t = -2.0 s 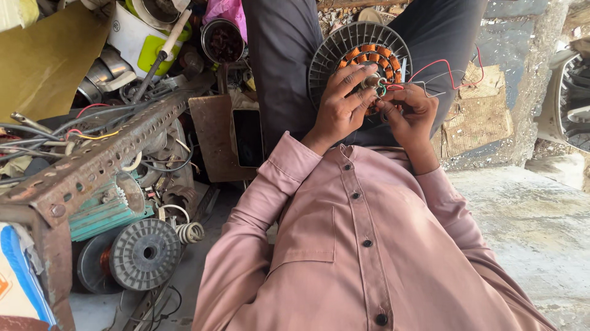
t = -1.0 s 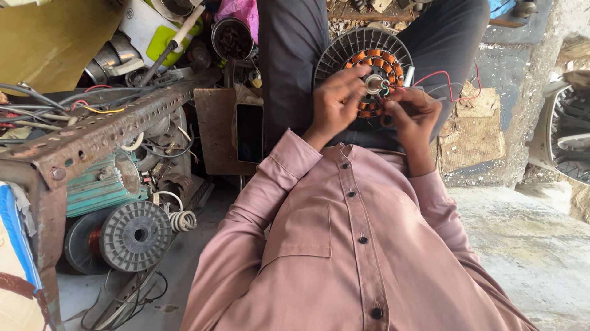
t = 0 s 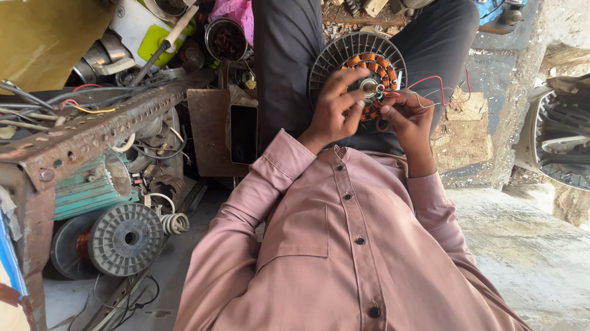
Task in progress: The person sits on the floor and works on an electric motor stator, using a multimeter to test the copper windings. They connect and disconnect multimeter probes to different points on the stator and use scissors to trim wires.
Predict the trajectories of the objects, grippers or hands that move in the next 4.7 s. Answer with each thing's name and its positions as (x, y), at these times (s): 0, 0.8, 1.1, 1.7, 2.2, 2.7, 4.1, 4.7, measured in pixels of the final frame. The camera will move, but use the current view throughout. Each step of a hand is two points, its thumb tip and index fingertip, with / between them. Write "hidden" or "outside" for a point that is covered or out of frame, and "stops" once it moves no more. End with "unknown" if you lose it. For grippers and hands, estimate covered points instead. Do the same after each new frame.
red and gray lead wires: (437, 81) (436, 90) (432, 88) (430, 93) (425, 92) (425, 92) (439, 95) (450, 101)
left hand: (362, 101)/(365, 96) (373, 107)/(377, 101) (372, 109)/(379, 101) (374, 111)/(378, 102) (370, 107)/(374, 102) (372, 109)/(371, 99) (377, 113)/(374, 107) (370, 112)/(367, 109)
right hand: (381, 107)/(386, 103) (397, 107)/(400, 106) (380, 107)/(382, 97) (380, 110)/(380, 106) (378, 114)/(379, 106) (378, 108)/(377, 103) (376, 120)/(379, 111) (371, 119)/(375, 109)

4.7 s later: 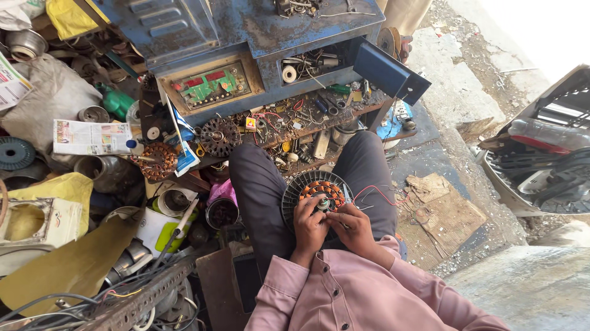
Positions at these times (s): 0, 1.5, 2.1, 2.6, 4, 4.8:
left hand: (328, 217)/(324, 216) (332, 196)/(332, 189) (332, 203)/(325, 186) (337, 203)/(336, 184) (333, 202)/(329, 183) (343, 213)/(340, 202)
right hand: (330, 221)/(328, 213) (331, 214)/(330, 207) (334, 210)/(333, 204) (338, 214)/(349, 211) (346, 213)/(342, 208) (348, 209)/(344, 205)

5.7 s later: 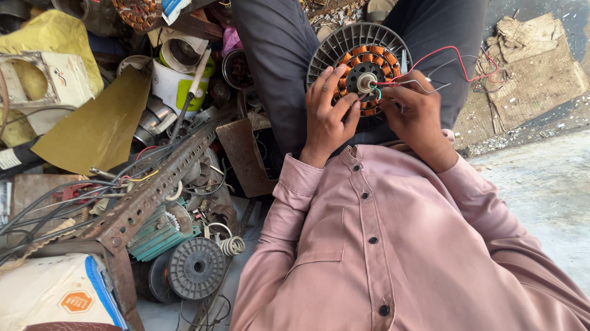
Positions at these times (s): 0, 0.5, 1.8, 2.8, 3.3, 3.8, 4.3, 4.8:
orange-handled scissors: (405, 72) (405, 72) (405, 72) (405, 72) (405, 72) (405, 72) (405, 72) (408, 92)
red and gray lead wires: (452, 52) (451, 52) (452, 63) (446, 61) (450, 58) (430, 74) (427, 75) (444, 55)
left hand: (357, 103)/(356, 96) (374, 108)/(370, 97) (378, 107)/(374, 104) (378, 112)/(371, 93) (388, 108)/(378, 94) (379, 98)/(370, 78) (368, 97)/(368, 72) (384, 84)/(386, 80)
right hand: (383, 99)/(382, 90) (395, 96)/(393, 86) (386, 102)/(388, 95) (385, 96)/(386, 91) (404, 92)/(400, 79) (425, 92)/(421, 80) (412, 86)/(419, 71) (399, 114)/(409, 99)

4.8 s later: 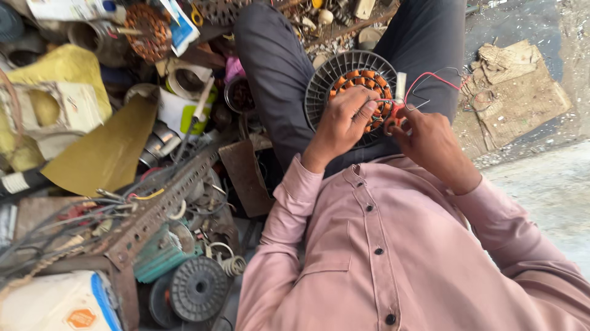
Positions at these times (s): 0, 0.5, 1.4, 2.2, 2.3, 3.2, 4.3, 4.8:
orange-handled scissors: (397, 109) (407, 108) (396, 125) (398, 122) (399, 121) (418, 104) (407, 134) (407, 134)
red and gray lead wires: (428, 76) (434, 77) (431, 72) (427, 75) (425, 76) (430, 68) (430, 68) (412, 60)
left hand: (376, 102)/(377, 98) (382, 102)/(384, 101) (384, 100)/(384, 106) (380, 101)/(382, 108) (380, 100)/(383, 104) (373, 97)/(378, 102) (286, 113)/(290, 110) (275, 119)/(280, 118)
right hand: (391, 130)/(400, 116) (398, 122)/(406, 101) (392, 148)/(389, 132) (393, 145)/(392, 133) (395, 142)/(392, 133) (412, 126)/(419, 111) (433, 129)/(424, 127) (424, 54)/(418, 49)

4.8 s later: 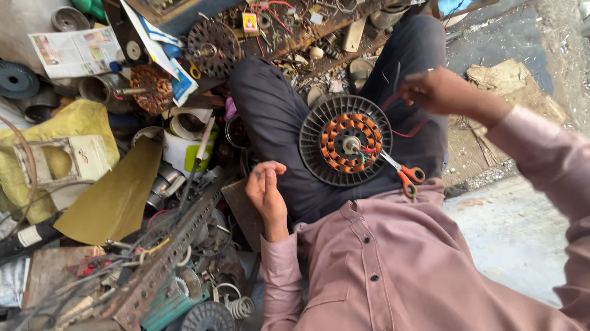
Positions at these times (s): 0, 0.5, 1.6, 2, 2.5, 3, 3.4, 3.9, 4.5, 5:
left hand: (271, 170)/(276, 168) (262, 167)/(268, 168) (262, 152)/(265, 149) (349, 94)/(339, 88) (351, 99)/(340, 95) (344, 98)/(337, 97) (338, 98)/(333, 93) (331, 91)/(326, 87) (332, 94)/(326, 88) (331, 97)/(326, 92)

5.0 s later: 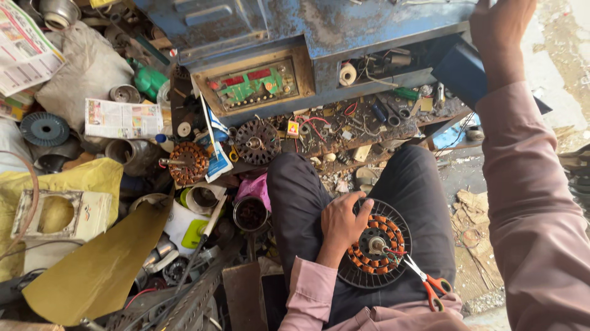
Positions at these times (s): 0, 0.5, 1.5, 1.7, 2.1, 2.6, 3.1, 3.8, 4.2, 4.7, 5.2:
orange-handled scissors: (427, 280) (427, 280) (427, 280) (427, 280) (426, 277) (443, 281) (386, 317) (376, 318) (376, 318) (380, 318) (384, 303)
short white insulation sleeve: hidden hidden hidden hidden (340, 144) (339, 252) (374, 293) (361, 289) (364, 288) (354, 292) (338, 263)
left hand: (371, 200)/(363, 194) (364, 196)/(359, 187) (341, 143)/(343, 145) (336, 142)/(338, 143) (335, 145)/(337, 147) (332, 253)/(334, 257) (366, 295)/(365, 295) (358, 295)/(356, 293) (357, 297)/(356, 295) (355, 296)/(354, 303) (343, 273)/(339, 271)

